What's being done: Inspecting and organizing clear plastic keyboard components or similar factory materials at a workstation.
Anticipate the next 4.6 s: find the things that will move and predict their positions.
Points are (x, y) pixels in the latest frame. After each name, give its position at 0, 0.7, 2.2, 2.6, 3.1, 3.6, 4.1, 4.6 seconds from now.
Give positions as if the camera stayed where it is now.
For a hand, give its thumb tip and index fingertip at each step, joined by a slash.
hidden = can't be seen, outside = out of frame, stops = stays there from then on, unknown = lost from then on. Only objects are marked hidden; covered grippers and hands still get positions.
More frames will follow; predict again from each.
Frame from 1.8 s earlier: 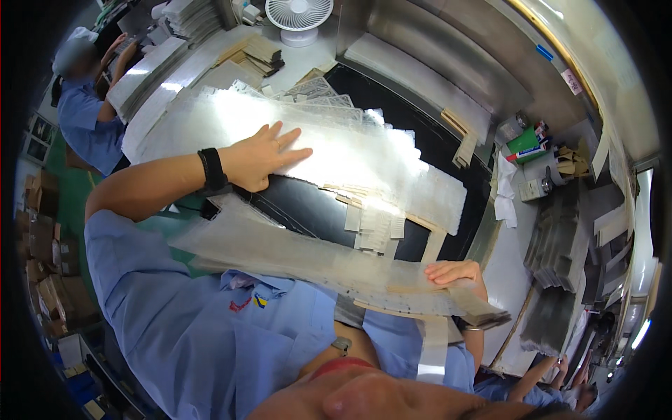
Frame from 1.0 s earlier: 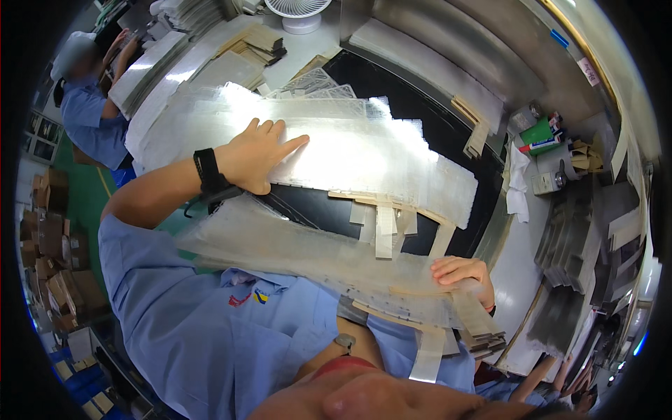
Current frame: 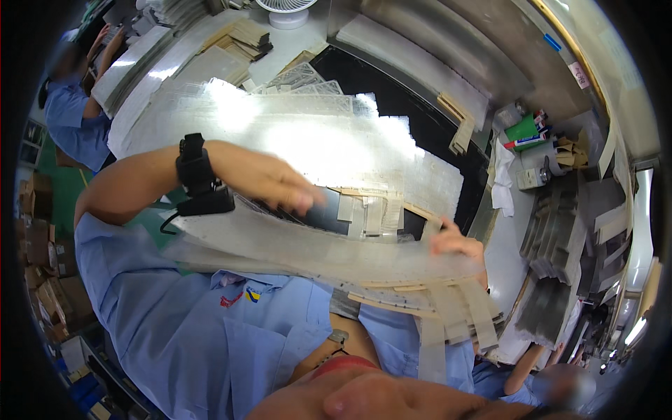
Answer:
bundle of clear keyboard membranes: (336, 265) (325, 257) (318, 245) (326, 246) (316, 246) (327, 242) (331, 243) (316, 254)
clear patterned plastic sheets: (301, 78) (301, 78) (286, 81) (294, 99) (272, 57) hidden hidden hidden
left hand: (302, 217)/(318, 206) (254, 169)/(290, 142) (261, 127)/(245, 95) (262, 134)/(261, 92) (233, 57)/(241, 36) unknown
right hand: (442, 275)/(441, 234) (444, 286)/(432, 262) (446, 263)/(445, 254) (434, 268)/(435, 262) (447, 268)/(441, 251) (441, 267)/(438, 258) (440, 264)/(437, 254) (440, 272)/(438, 260)

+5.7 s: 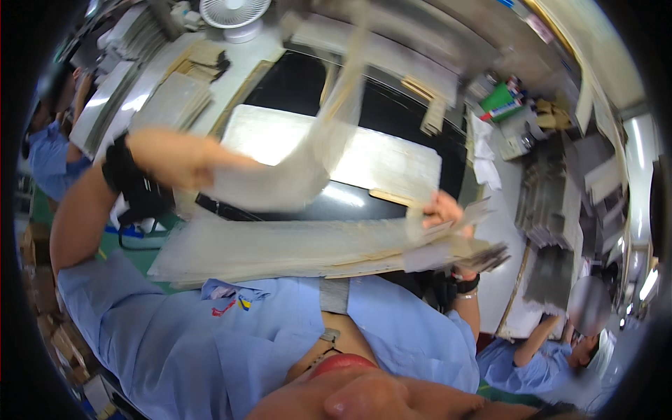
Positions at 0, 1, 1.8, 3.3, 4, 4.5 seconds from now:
bundle of clear keyboard membranes: (320, 250) (318, 186) (328, 177) (327, 187) (295, 179) (361, 201)
clear membrane sheet with tan tail: hidden hidden hidden (336, 176) (348, 74) hidden
left hand: (215, 193)/(260, 167) (223, 210)/(241, 175) (310, 203)/(340, 133) (305, 167)/(337, 157) (294, 54)/(294, 41) (321, 232)/(346, 197)
right hand: (429, 226)/(431, 199) (411, 229)/(445, 125) (403, 200)/(414, 149) (392, 209)/(411, 145) (395, 207)/(396, 181) (392, 221)/(404, 155)

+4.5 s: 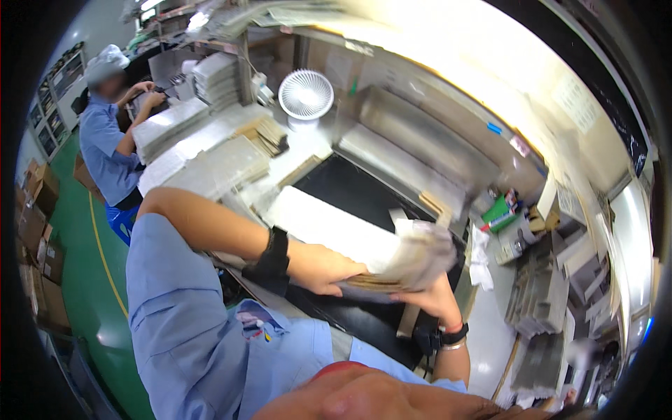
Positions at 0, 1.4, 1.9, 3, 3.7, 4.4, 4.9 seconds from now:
bundle of clear keyboard membranes: (373, 279) (345, 24) (348, 21) hidden (320, 16) (340, 18) (327, 13)
left hand: (336, 297)/(362, 274) outside (295, 9)/(306, 4) (363, 41)/(377, 33) (391, 42)/(392, 22) (394, 57)/(398, 48) (355, 216)/(363, 198)
right hand: (394, 299)/(411, 249) (457, 21)/(471, 19) (438, 22)/(441, 15) (431, 260)/(440, 243) (497, 257)/(503, 239) (482, 198)/(485, 183) (381, 303)/(371, 283)

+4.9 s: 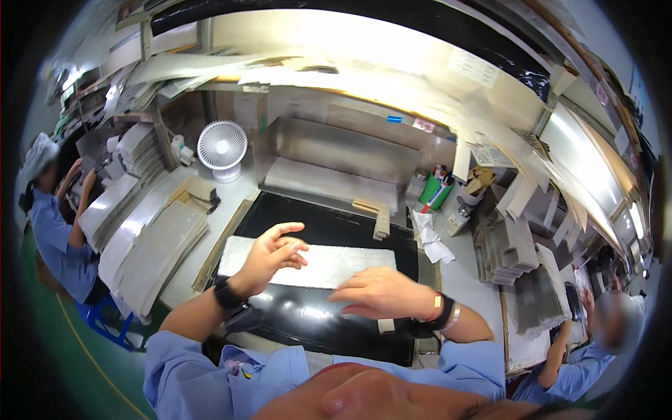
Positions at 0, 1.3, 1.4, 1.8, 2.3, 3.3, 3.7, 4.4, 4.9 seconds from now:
clear keyboard circuit sheet: (313, 265) (313, 265) (313, 265) (312, 264) (321, 248) (320, 246) (318, 243) (313, 245) (318, 243)
left hand: (298, 245)/(301, 227) (242, 240)/(247, 215) (238, 257)/(244, 229) (231, 233)/(230, 230) (230, 216)/(230, 214) (225, 219)/(226, 218) (226, 219)/(227, 218) (229, 219)/(226, 206) (235, 222)/(226, 203)
right hand: (351, 314)/(334, 300) (369, 266)/(362, 235) (379, 273)/(373, 240) (386, 258)/(385, 251) (397, 234)/(391, 236) (399, 253)/(388, 247) (392, 248)/(389, 247) (395, 247)/(392, 240) (410, 237)/(407, 233)

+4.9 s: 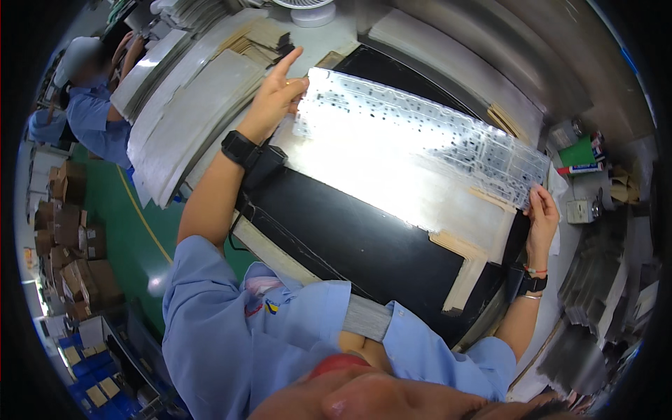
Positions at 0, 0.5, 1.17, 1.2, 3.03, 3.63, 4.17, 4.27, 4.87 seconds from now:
clear keyboard circuit sheet: (422, 136) (444, 123) (464, 73) (464, 73) (464, 73) hidden hidden hidden hidden
clear keyboard circuit sheet: hidden (395, 180) (413, 150) (414, 151) (422, 141) (468, 74) stops
clear keyboard circuit sheet: hidden hidden hidden hidden hidden (400, 177) (414, 153) (414, 154) (413, 146)
left hand: (306, 82)/(300, 54) (315, 87)/(304, 48) (299, 77)/(301, 76) (298, 77)/(301, 75) (310, 83)/(309, 51) (309, 122)/(315, 100) (301, 84)/(300, 81) (300, 83)/(300, 80) (301, 77)/(295, 52)
right hand: (534, 193)/(533, 184) (545, 187)/(542, 178) (504, 205)/(510, 194) (510, 201)/(511, 192) (535, 192)/(531, 183) (497, 222)/(506, 180) (517, 193)/(508, 187) (511, 201)/(504, 189) (512, 206)/(510, 189)

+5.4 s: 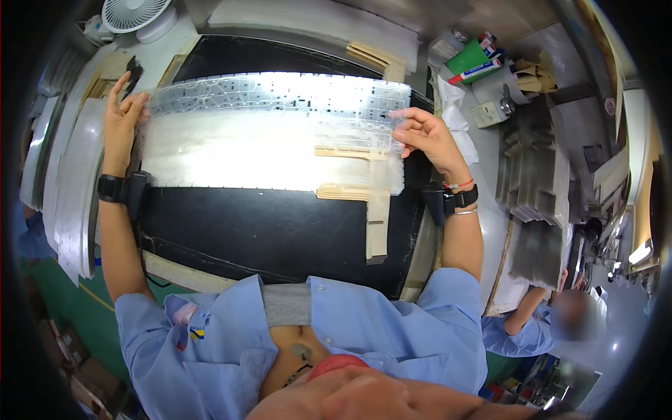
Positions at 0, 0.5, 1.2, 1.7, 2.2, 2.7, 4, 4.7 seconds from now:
clear keyboard circuit sheet: (275, 111) (280, 110) (318, 20) (318, 20) (318, 20) (318, 20) (318, 20) hidden
clear keyboard circuit sheet: hidden hidden (267, 148) (275, 145) (278, 131) (275, 129) (283, 107) (314, 16)
left hand: (144, 94)/(132, 74) (149, 94)/(136, 73) (170, 130)/(160, 76) (165, 125)/(163, 108) (147, 93)/(154, 83) (144, 93)/(150, 86) (155, 96)/(155, 70) (160, 124)/(159, 100)
right hand: (399, 133)/(391, 118) (413, 121)/(408, 106) (438, 74)/(432, 64) (392, 143)/(392, 121) (403, 119)/(402, 114) (392, 161)/(382, 136) (429, 115)/(424, 106) (389, 152)/(393, 117)

